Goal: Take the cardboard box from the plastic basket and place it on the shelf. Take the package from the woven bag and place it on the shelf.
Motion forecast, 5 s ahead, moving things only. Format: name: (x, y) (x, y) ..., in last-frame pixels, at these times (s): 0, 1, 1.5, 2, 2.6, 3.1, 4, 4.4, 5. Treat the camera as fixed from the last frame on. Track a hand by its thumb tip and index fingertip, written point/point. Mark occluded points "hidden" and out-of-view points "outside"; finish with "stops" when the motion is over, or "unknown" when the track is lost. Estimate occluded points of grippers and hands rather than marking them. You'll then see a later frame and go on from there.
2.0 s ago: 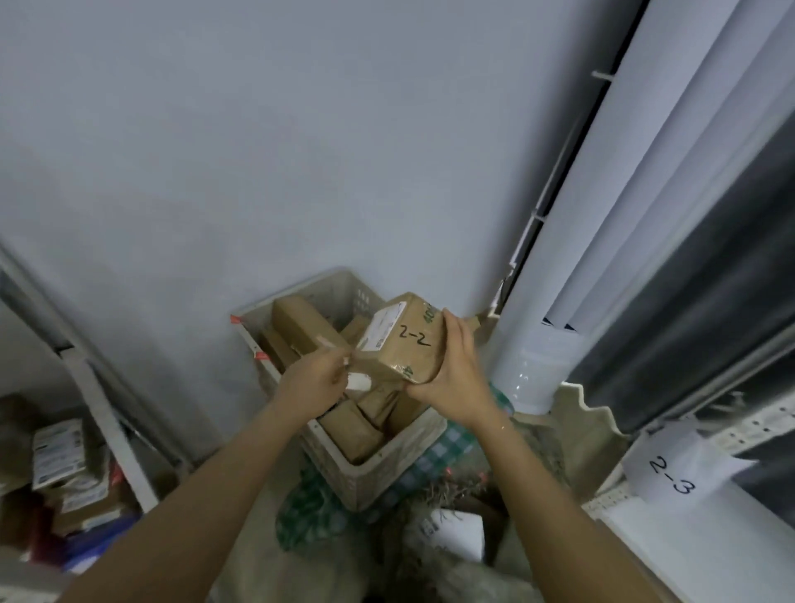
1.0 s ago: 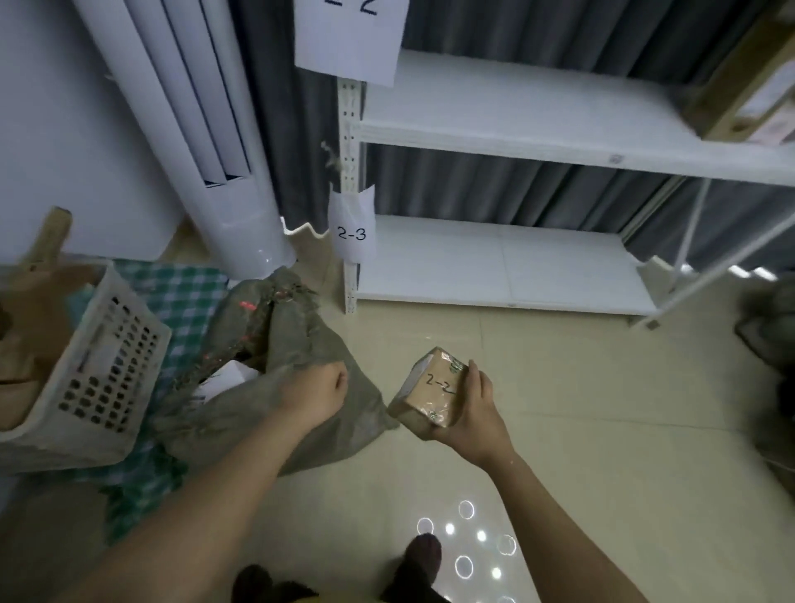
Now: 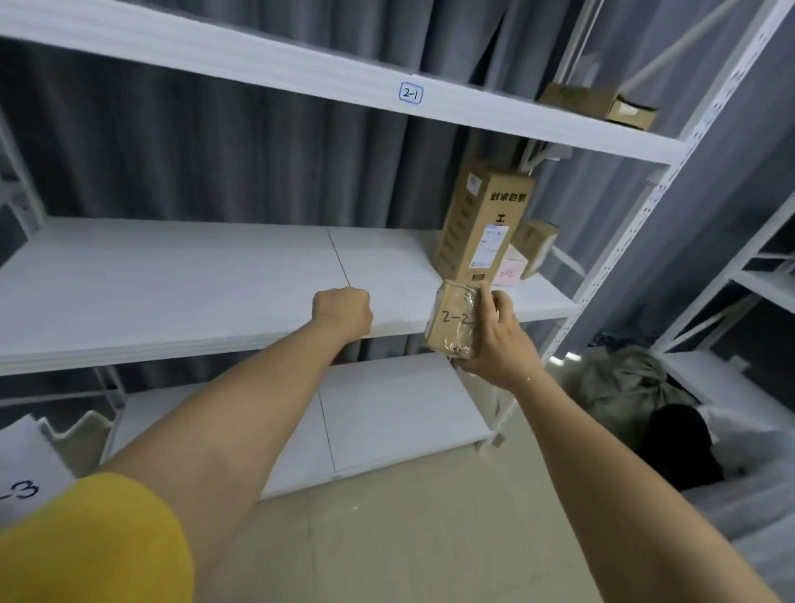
small taped cardboard box marked 2-2: (455, 320) (454, 269) (453, 272) (446, 258) (447, 255) hidden hidden hidden hidden
left hand: (355, 306)/(352, 312) (449, 280)/(437, 262) (451, 295)/(439, 277) (440, 275)/(431, 259) (413, 298)/(401, 285) outside unknown
right hand: (454, 363)/(481, 284) (450, 313)/(453, 263) (479, 296)/(469, 292) (483, 297)/(474, 295) (449, 302)/(440, 304) (241, 564)/(228, 576) outside outside outside

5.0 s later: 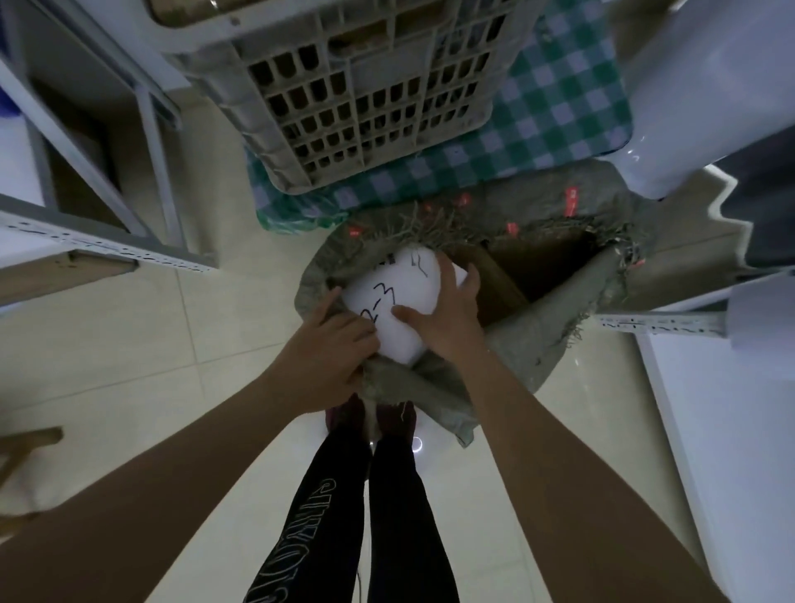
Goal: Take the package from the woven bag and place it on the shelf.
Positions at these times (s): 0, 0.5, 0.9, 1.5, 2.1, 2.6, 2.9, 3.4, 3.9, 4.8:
white foam box with pink label: (400, 302) (408, 301) (420, 326) (428, 316) (447, 288) (469, 276) (502, 290) (511, 309) (499, 306) (506, 326)
grey-green woven bag: (478, 298) (480, 289) (490, 288) (483, 289) (477, 291) (499, 285) (499, 285) (499, 285) (496, 266) (475, 238)
left hand: (359, 365)/(356, 356) (350, 296)/(345, 266) (366, 267)/(362, 260) (361, 298)/(357, 278) (361, 299)/(354, 268) (398, 257)/(401, 250) (415, 247)/(429, 253) (470, 235)/(417, 248) (404, 279)/(406, 233) (465, 252)/(425, 240)
right hand: (391, 302)/(439, 247) (422, 302)/(439, 262) (382, 291)/(417, 234) (427, 280)/(437, 249) (482, 248)/(508, 219) (510, 245)/(542, 222) (562, 262)/(572, 261) (586, 272)/(597, 302) (583, 263)/(613, 283) (574, 361)/(578, 357)

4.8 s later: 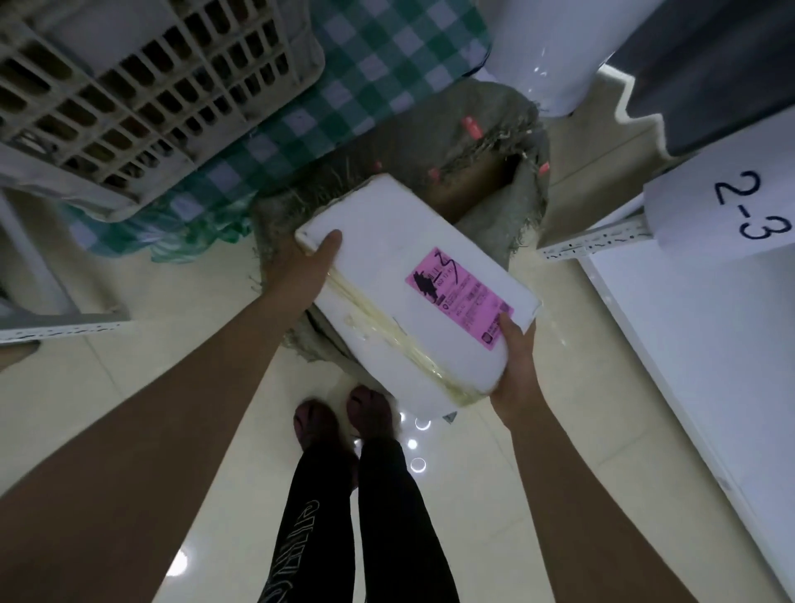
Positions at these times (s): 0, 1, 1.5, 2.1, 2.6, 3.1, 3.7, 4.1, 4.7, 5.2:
white foam box with pink label: (416, 296) (528, 581) outside outside outside outside outside outside outside outside
left hand: (338, 229)/(300, 228) (500, 478)/(450, 418) outside outside outside outside outside outside outside outside
right hand: (490, 314)/(502, 306) outside outside outside outside outside outside outside outside outside

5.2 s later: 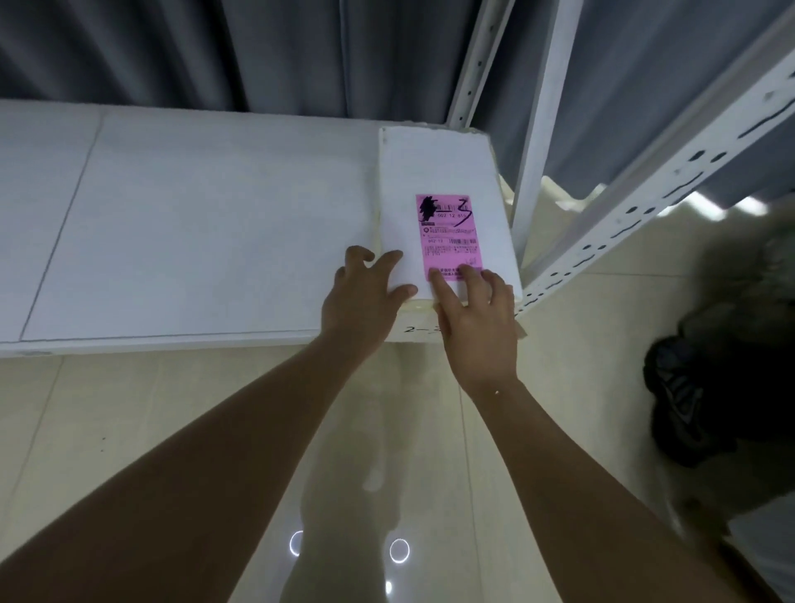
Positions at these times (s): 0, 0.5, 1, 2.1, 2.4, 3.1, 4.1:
white foam box with pink label: (445, 226) (441, 189) (428, 179) hidden hidden hidden hidden
left hand: (411, 279)/(393, 244) (406, 203)/(397, 181) (338, 253)/(335, 219) unknown
right hand: (452, 311)/(445, 272) (447, 235)/(441, 199) (435, 222)/(436, 174) unknown

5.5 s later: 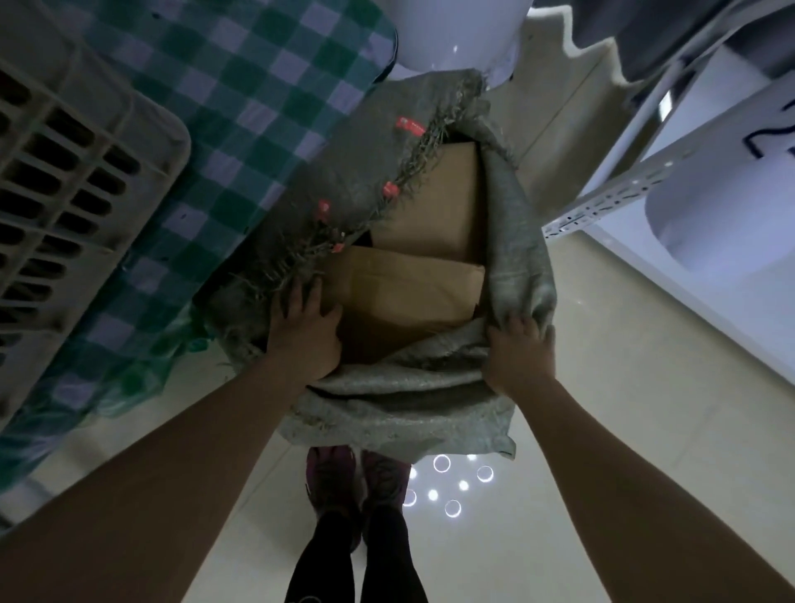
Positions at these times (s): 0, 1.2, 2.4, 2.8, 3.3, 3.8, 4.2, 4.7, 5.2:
grey-green woven bag: (391, 286) (374, 301) (380, 373) (375, 375) (359, 385) (336, 421) stops
large flat cardboard box marked 2-3: (400, 302) (400, 302) (365, 450) (349, 468) (343, 458) (335, 511) (321, 556) (297, 556) (288, 560)
left hand: (338, 332)/(340, 298) (299, 429)/(273, 439) (315, 504)/(295, 507) (283, 481)/(269, 462) (257, 463)/(226, 403) (287, 507)/(292, 425) (242, 568)/(258, 482) (319, 578)/(328, 495) (299, 587)/(302, 506)
right hand: (489, 355)/(490, 318) (412, 448)/(447, 452) (419, 457)/(449, 391) (401, 489)/(410, 408) (396, 486)/(421, 418) (389, 547)/(416, 482) (387, 580)/(399, 511) (386, 596)/(395, 515) (434, 581)/(450, 488)

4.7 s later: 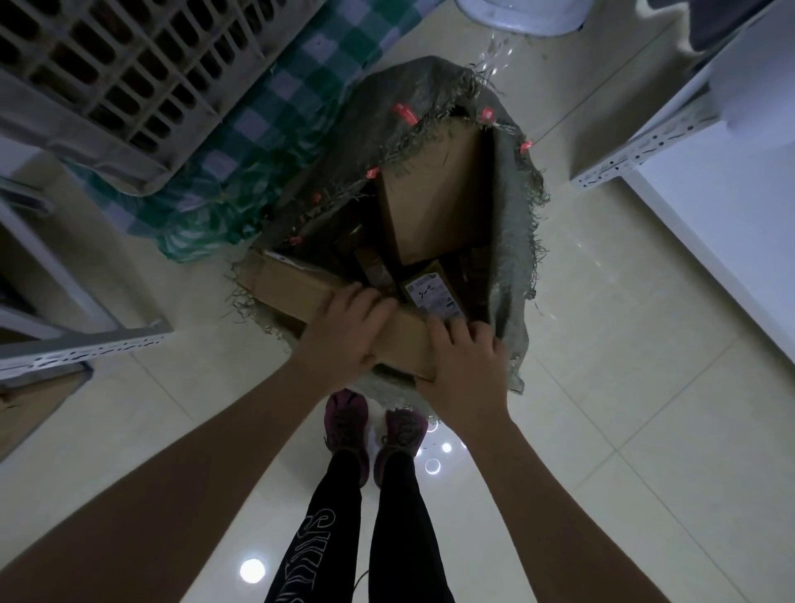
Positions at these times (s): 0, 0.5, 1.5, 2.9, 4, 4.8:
grey-green woven bag: (404, 236) (408, 236) (387, 239) stops
large flat cardboard box marked 2-3: (366, 321) (357, 325) (378, 317) (402, 306) (386, 367) (411, 345)
left hand: (369, 364)/(384, 305) (354, 364)/(365, 306) (374, 369)/(351, 295) (306, 269)/(300, 269) (354, 382)/(318, 372) (356, 401)/(333, 342)
right hand: (419, 385)/(437, 325) (454, 389)/(479, 326) (424, 341)/(446, 270) (439, 338)/(413, 278) (475, 336)/(496, 320) (469, 298)/(501, 292)

